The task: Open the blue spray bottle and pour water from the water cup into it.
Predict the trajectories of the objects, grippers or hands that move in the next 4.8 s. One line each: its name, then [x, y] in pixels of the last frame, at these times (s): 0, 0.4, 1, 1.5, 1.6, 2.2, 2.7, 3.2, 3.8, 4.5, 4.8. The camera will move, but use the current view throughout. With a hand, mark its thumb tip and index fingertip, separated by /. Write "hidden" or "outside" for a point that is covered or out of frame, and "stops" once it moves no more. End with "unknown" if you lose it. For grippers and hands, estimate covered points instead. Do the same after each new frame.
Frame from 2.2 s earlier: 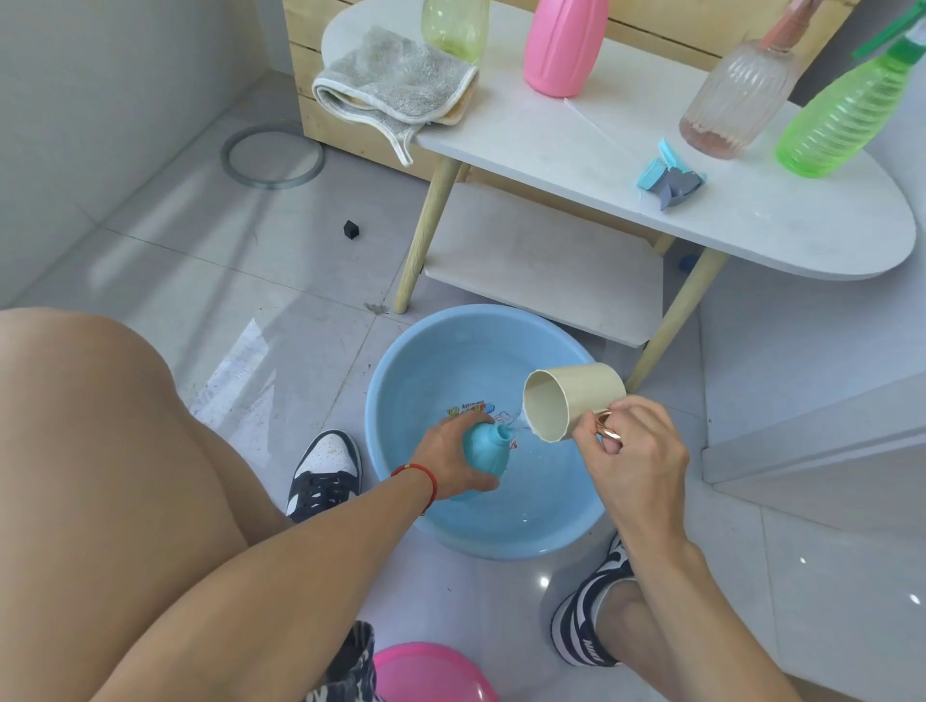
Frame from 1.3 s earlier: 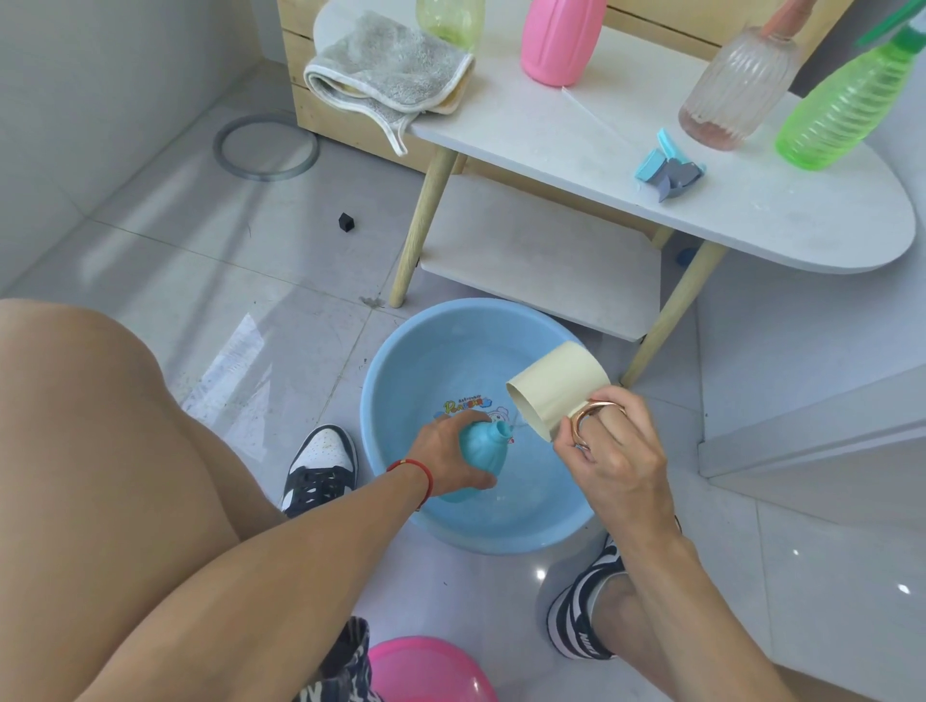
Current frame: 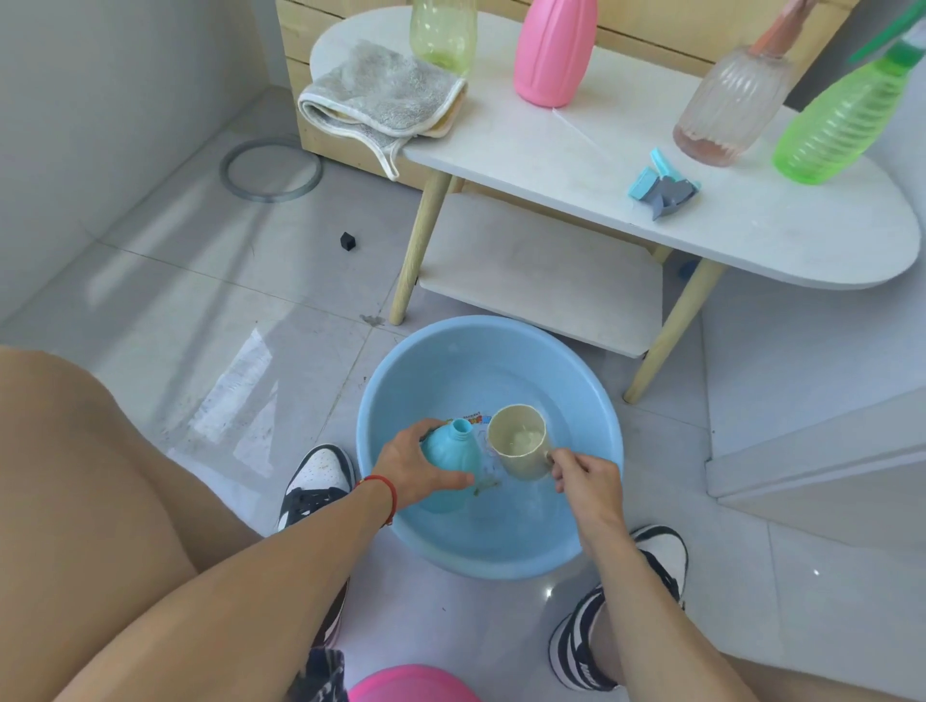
blue spray bottle body: [450, 460] [460, 454] [467, 453] [469, 457] [469, 458] [470, 463] [472, 468] [479, 476] [455, 463] [453, 462] [463, 463]
cream cup with ring handle: [519, 440] [547, 407] [538, 411] [543, 409] [544, 408] [548, 405] [548, 403] [546, 413] [556, 452] [526, 441] [551, 414]
left hand: [471, 479]/[452, 429] [479, 480]/[462, 426] [487, 480]/[469, 425] [488, 484]/[470, 425] [488, 484]/[470, 425] [486, 488]/[470, 426] [487, 493]/[471, 435] [494, 502]/[478, 441] [478, 485]/[457, 431] [472, 483]/[456, 432] [485, 485]/[469, 431]
right hand: [551, 458]/[557, 484] [583, 422]/[621, 463] [569, 424]/[597, 463] [573, 427]/[601, 463] [574, 427]/[600, 461] [572, 422]/[592, 459] [570, 418]/[584, 457] [573, 432]/[581, 471] [547, 482]/[548, 511] [557, 460]/[576, 494] [585, 435]/[615, 477]

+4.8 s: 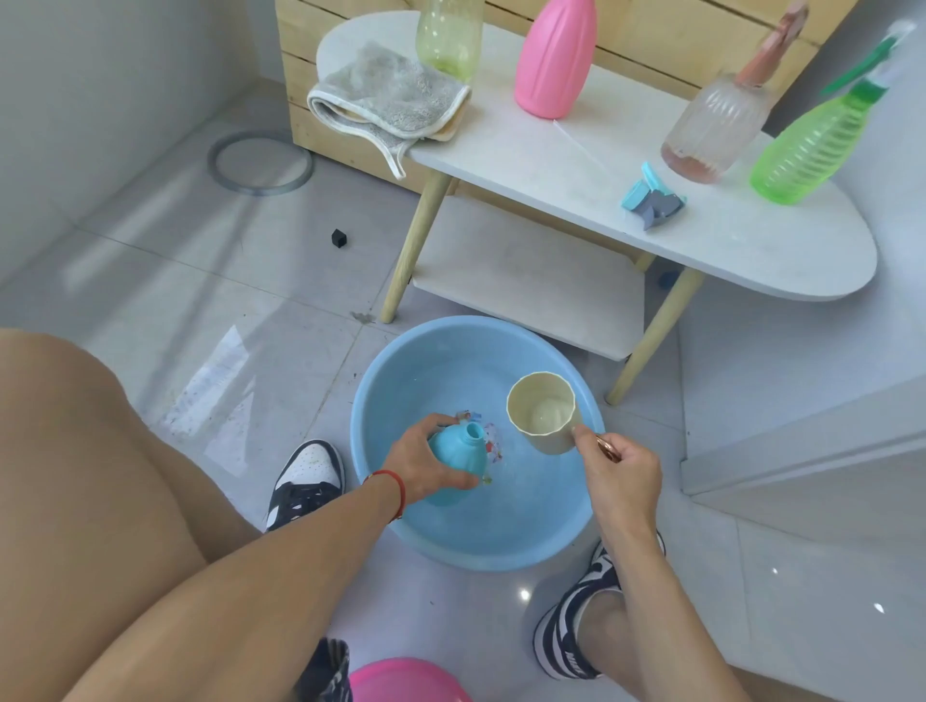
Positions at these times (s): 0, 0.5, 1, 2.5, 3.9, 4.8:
blue spray bottle body: [457, 457] [459, 455] [461, 459] [466, 471] [439, 449] [457, 455]
cream cup with ring handle: [544, 411] [532, 416] [535, 416] [541, 406] [500, 445] [524, 414]
left hand: [478, 480]/[463, 427] [479, 482]/[463, 426] [479, 484]/[463, 429] [482, 496]/[467, 440] [462, 470]/[440, 421] [476, 480]/[455, 428]
right hand: [576, 431]/[605, 471] [566, 436]/[584, 462] [565, 440]/[582, 463] [567, 434]/[570, 470] [535, 454]/[535, 485] [558, 430]/[574, 453]

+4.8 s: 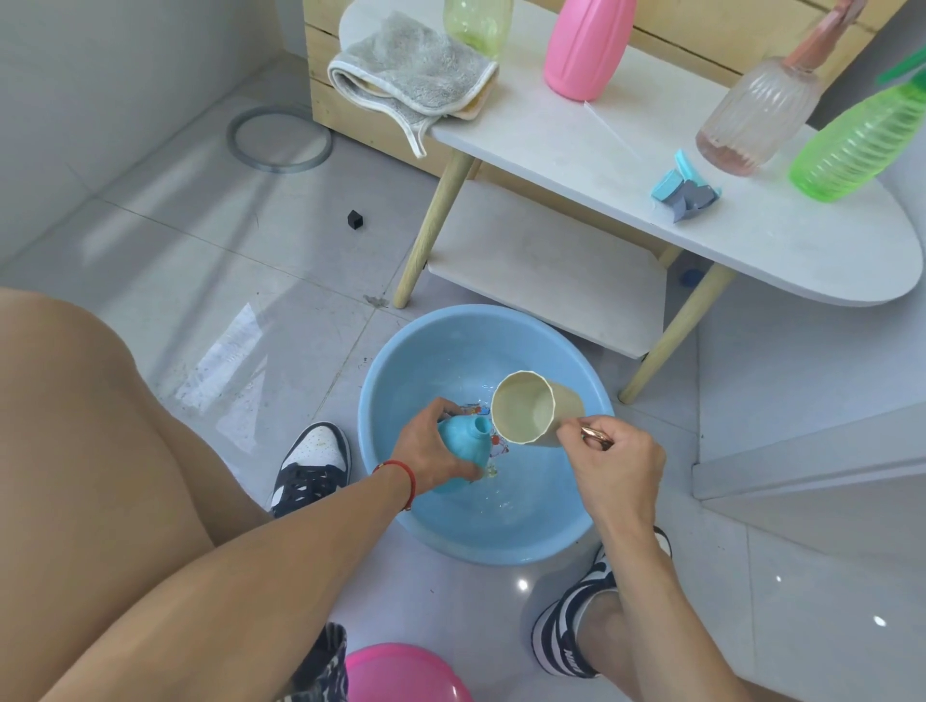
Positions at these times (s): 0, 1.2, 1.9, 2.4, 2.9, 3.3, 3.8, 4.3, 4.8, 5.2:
blue spray bottle body: [464, 446] [466, 454] [466, 455] [468, 456] [464, 449] [468, 442] [491, 397] [597, 245] [610, 227] [606, 215]
cream cup with ring handle: [535, 408] [543, 412] [546, 411] [549, 410] [565, 411] [595, 384] [641, 343] [871, 164] [837, 186] [853, 174]
left hand: [483, 472]/[463, 418] [483, 479]/[465, 423] [482, 482]/[464, 427] [485, 483]/[467, 430] [485, 476]/[461, 424] [496, 466]/[466, 418] [537, 408]/[503, 354] [641, 254]/[620, 208] [653, 231]/[626, 194] [653, 217]/[624, 175]
right hand: [570, 427]/[585, 451] [572, 433]/[590, 459] [572, 429]/[586, 453] [572, 425]/[588, 451] [569, 427]/[576, 454] [611, 419]/[619, 444] [683, 318]/[680, 357] outside/[904, 215] [890, 211]/[860, 254] [648, 207]/[671, 159]

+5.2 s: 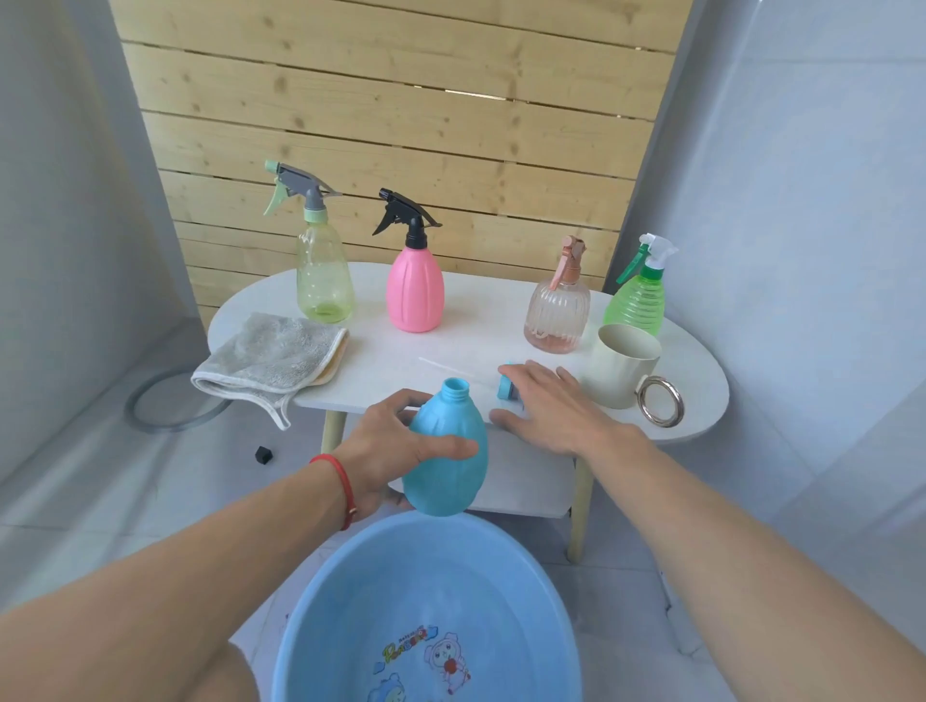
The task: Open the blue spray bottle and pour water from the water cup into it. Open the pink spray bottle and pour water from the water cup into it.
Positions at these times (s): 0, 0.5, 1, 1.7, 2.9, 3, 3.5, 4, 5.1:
blue spray bottle body: [446, 450] [398, 450] [387, 461] [414, 486] [403, 472] [403, 474] [417, 474] [453, 497] [487, 295]
blue and grey spray head: [509, 386] [538, 375] [559, 382] [474, 426] [451, 400] [448, 397] [470, 403] [473, 395] [483, 222]
left hand: [479, 446]/[453, 410] [431, 446]/[405, 409] [423, 461]/[398, 415] [447, 503]/[431, 436] [437, 483]/[415, 422] [439, 485]/[418, 425] [450, 492]/[428, 428] [447, 539]/[470, 444] [509, 304]/[467, 268]
right hand: [495, 411]/[502, 366] [516, 380]/[520, 377] [522, 396]/[516, 399] [446, 455]/[462, 436] [462, 367]/[462, 451] [459, 367]/[470, 464] [472, 364]/[498, 426] [458, 355]/[508, 399] [579, 362]/[576, 376]

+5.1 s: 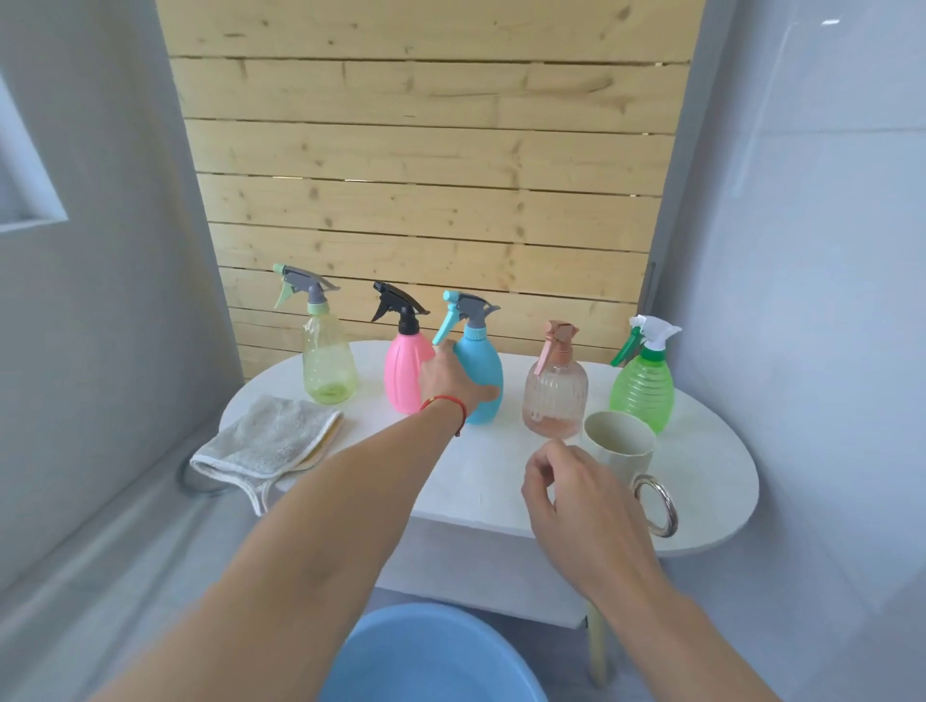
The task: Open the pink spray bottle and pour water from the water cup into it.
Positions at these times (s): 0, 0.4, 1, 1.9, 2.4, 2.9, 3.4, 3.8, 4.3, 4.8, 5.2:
cream cup with ring handle: [615, 454] [615, 454] [615, 454] [615, 454] [615, 454] [615, 454] [615, 454] [613, 456] [592, 481] outside outside
pink spray bottle body: [408, 373] [408, 373] [409, 376] [338, 519] [348, 544] [273, 549] [304, 561] [346, 589] [385, 617] outside outside
black spray head: [399, 305] [399, 305] [393, 302] [398, 515] [420, 503] [511, 468] [488, 473] stops
left hand: [497, 387]/[458, 350] [456, 410]/[437, 369] [423, 361]/[390, 345] [351, 556]/[365, 482] [355, 583]/[374, 502] [309, 538]/[302, 486] [338, 558]/[335, 502] [377, 594]/[376, 536] [415, 619]/[413, 558] outside outside
right hand: [538, 462]/[537, 476] [515, 462]/[516, 473] [488, 459]/[488, 471] [416, 517]/[391, 473] [423, 480]/[412, 457] [513, 466]/[526, 433] [513, 449]/[518, 427] [660, 473]/[675, 493] [657, 513]/[664, 551] outside outside

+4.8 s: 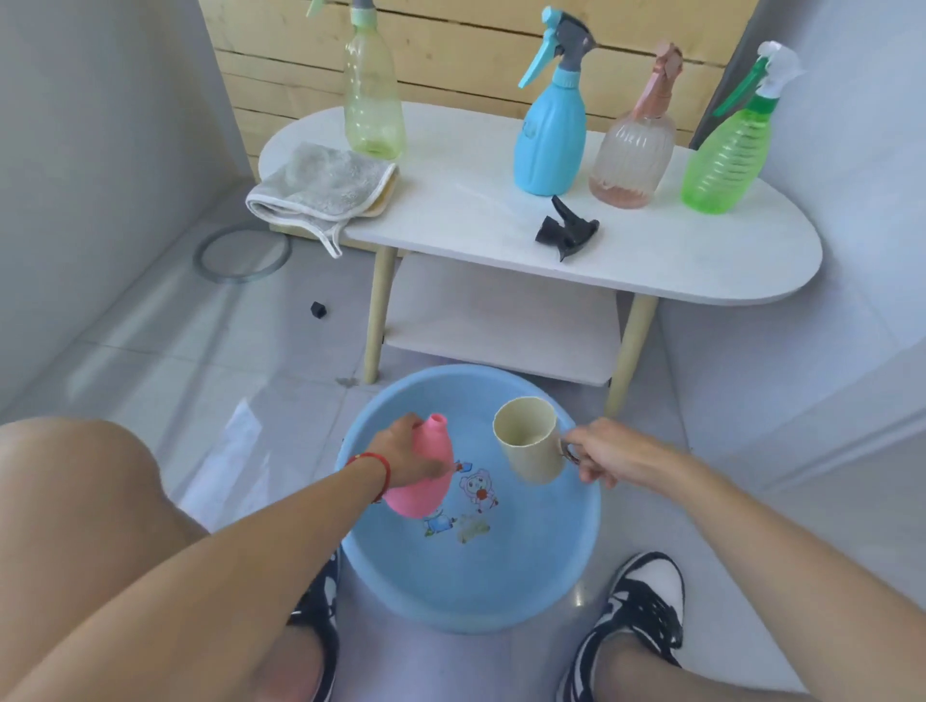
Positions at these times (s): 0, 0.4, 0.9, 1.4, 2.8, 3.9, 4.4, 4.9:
cream cup with ring handle: [530, 439] [528, 477] [500, 481] [509, 463] [525, 462] [515, 447] [528, 448] [499, 499]
pink spray bottle body: [420, 470] [416, 483] [412, 495] [433, 507] [448, 525] [455, 528] [440, 513] [421, 509]
left hand: [448, 458]/[426, 424] [436, 472]/[412, 437] [430, 492]/[420, 448] [452, 512]/[448, 469] [472, 521]/[467, 485] [480, 526]/[481, 476] [465, 515]/[450, 472] [451, 514]/[421, 474]
right hand: [569, 441]/[587, 461] [537, 517]/[527, 514] [525, 493]/[527, 518] [545, 476]/[585, 509] [545, 470]/[558, 511] [536, 463]/[543, 492] [544, 452]/[554, 490] [510, 530]/[497, 537]

